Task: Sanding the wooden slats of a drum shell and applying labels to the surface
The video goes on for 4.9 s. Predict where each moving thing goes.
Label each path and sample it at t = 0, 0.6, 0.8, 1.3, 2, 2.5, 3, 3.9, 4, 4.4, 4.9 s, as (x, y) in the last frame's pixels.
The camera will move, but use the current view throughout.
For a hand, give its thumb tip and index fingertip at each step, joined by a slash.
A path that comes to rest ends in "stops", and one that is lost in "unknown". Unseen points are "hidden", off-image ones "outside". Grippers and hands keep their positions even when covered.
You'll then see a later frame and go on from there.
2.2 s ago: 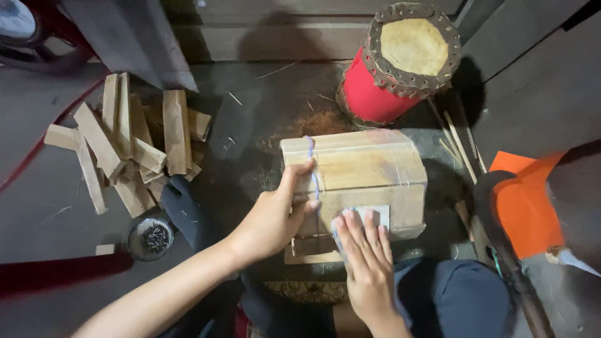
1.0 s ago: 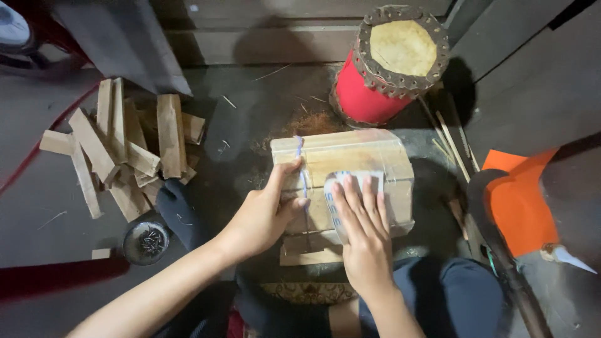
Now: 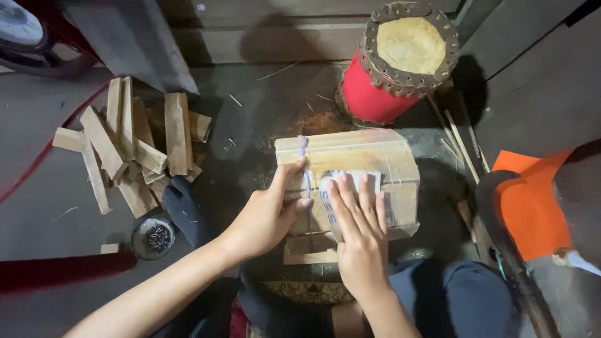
wooden slat drum shell: (347, 188) (347, 189) (346, 190) (347, 188) (347, 188) (348, 190) (349, 189) (354, 188) (356, 180) (360, 187) (361, 193)
piece of sandpaper with printed backing: (351, 197) (349, 205) (344, 244) (344, 243) (340, 214) (377, 194) (447, 217) (451, 210) (455, 212) (447, 237) (424, 237)
left hand: (307, 204)/(303, 166) (303, 201)/(303, 166) (298, 197)/(304, 166) (299, 193)/(302, 165) (299, 193)/(302, 164) (300, 193)/(303, 165) (294, 190)/(285, 153) (304, 203)/(305, 189) (306, 208)/(308, 188) (316, 244)/(318, 218) (316, 254)/(319, 222)
right hand: (349, 232)/(329, 189) (348, 234)/(329, 196) (339, 259)/(323, 229) (342, 259)/(322, 228) (330, 233)/(320, 200) (375, 223)/(361, 183) (455, 212)/(448, 199) (453, 206)/(441, 190) (457, 211)/(451, 188) (456, 236)/(454, 215) (399, 255)/(412, 222)

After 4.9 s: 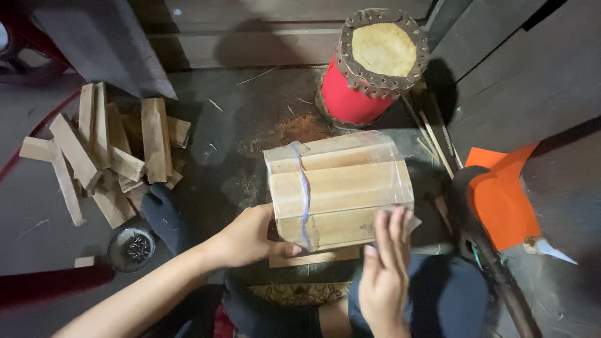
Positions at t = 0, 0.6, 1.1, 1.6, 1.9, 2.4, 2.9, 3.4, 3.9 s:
piece of sandpaper with printed backing: (399, 231) (400, 244) (360, 231) (360, 227) (362, 229) (342, 243) (339, 247) (340, 251) (354, 246)
left hand: (298, 254)/(300, 222) (298, 249)/(301, 226) (299, 224)/(309, 216) (297, 209)/(308, 205) (294, 208)/(307, 209) (295, 200)/(271, 227) (295, 200)/(269, 226) (295, 203)/(272, 229) (297, 212)/(301, 197)
right hand: (377, 250)/(388, 217) (389, 245)/(408, 216) (344, 245)/(350, 208) (346, 246)/(359, 204) (349, 245)/(354, 209) (330, 265)/(325, 223) (320, 257)/(319, 226) (319, 261)/(320, 231) (328, 256)/(339, 226)

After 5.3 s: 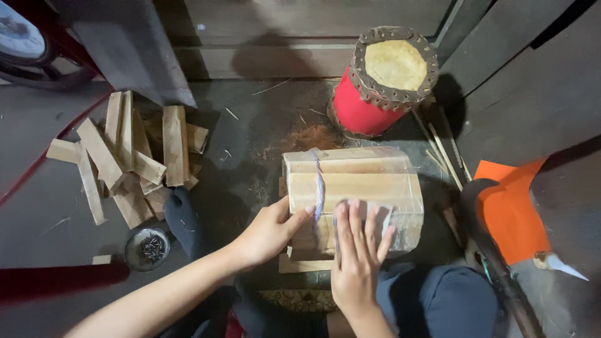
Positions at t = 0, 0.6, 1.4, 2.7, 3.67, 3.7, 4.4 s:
piece of sandpaper with printed backing: (362, 230) (360, 240) (371, 232) (367, 229) (376, 219) (377, 220) (360, 240)
right hand: (340, 241)/(341, 211) (344, 256)/(343, 223) (349, 241)/(354, 213) (352, 251)/(350, 220) (359, 234)/(358, 205) (357, 238)/(357, 209) (348, 259)/(342, 231)

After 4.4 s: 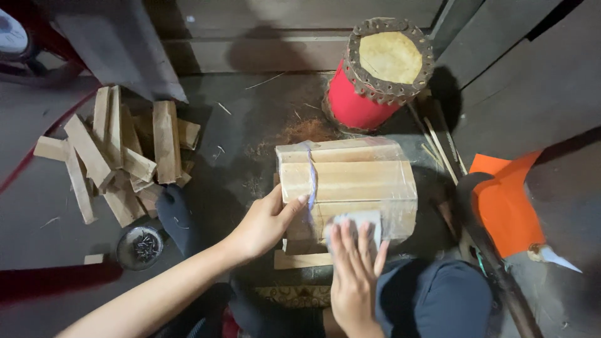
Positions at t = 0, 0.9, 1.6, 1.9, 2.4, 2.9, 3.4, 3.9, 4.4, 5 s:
wooden slat drum shell: (347, 193) (349, 203) (341, 189) (338, 181) stops
piece of sandpaper with printed backing: (353, 238) (437, 225) (424, 223) (397, 243) (352, 258) stops
left hand: (303, 199)/(303, 193) (308, 219)/(306, 191) (304, 219)/(302, 180) (299, 201)/(293, 174) stops
right hand: (342, 256)/(335, 228) (434, 225)/(431, 206) (421, 221)/(419, 199) (390, 253)/(392, 235) (377, 251)/(379, 245) (367, 220)/(372, 222) (381, 222)/(382, 227) (371, 224)/(373, 226) stops

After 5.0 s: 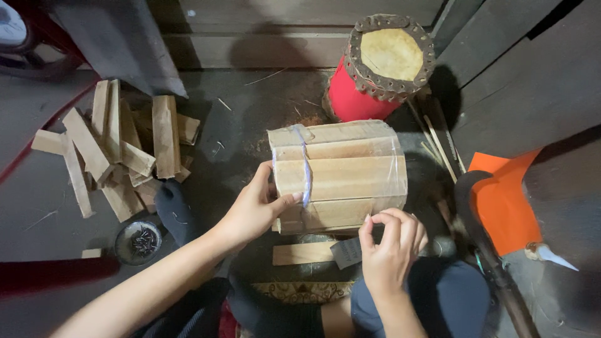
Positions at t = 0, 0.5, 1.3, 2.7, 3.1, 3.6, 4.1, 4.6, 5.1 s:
wooden slat drum shell: (338, 177) (338, 177) (337, 177) (337, 178) (337, 177) (340, 185) (341, 194) stops
piece of sandpaper with printed backing: (349, 253) (349, 253) (342, 257) (369, 204) (356, 204) (359, 197) (351, 210) (347, 213) (347, 222)
left hand: (299, 196)/(290, 169) (298, 196)/(289, 169) (298, 194)/(290, 167) (297, 197)/(289, 170) (299, 198)/(291, 174) (302, 218)/(297, 188) (305, 226)/(305, 194) (303, 215)/(299, 204) (304, 216)/(295, 209)
right hand: (371, 216)/(376, 221) (371, 231)/(372, 223) (356, 259)/(368, 251) (384, 215)/(385, 215) (320, 221)/(359, 183) (350, 225)/(346, 197) (343, 234)/(332, 204) (336, 237)/(329, 207) (336, 242)/(329, 214)

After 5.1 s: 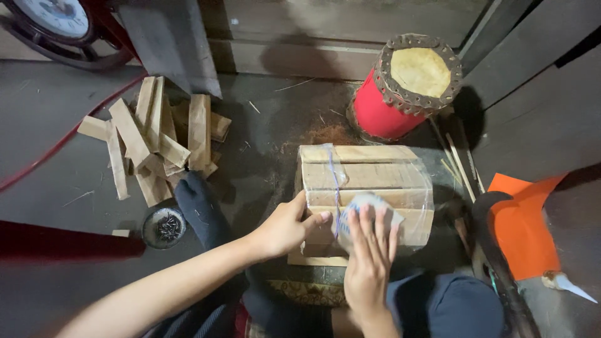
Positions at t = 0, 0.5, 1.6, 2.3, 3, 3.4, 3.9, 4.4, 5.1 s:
piece of sandpaper with printed backing: (369, 223) (366, 235) (365, 243) (373, 222) (368, 210) (361, 230) (362, 246) (373, 240) (372, 218)
left hand: (327, 215)/(318, 209) (326, 215)/(313, 212) (326, 214)/(316, 209) (325, 212)/(307, 207) (324, 211)/(310, 171) (325, 209)/(313, 175) (325, 209)/(313, 180) (324, 206)/(312, 180) (324, 206)/(313, 185)
right hand: (357, 243)/(352, 215) (357, 254)/(350, 225) (359, 262)/(350, 234) (359, 243)/(357, 213) (355, 233)/(351, 202) (349, 249)/(345, 220) (356, 264)/(351, 235) (360, 261)/(358, 230) (358, 238)/(354, 208)

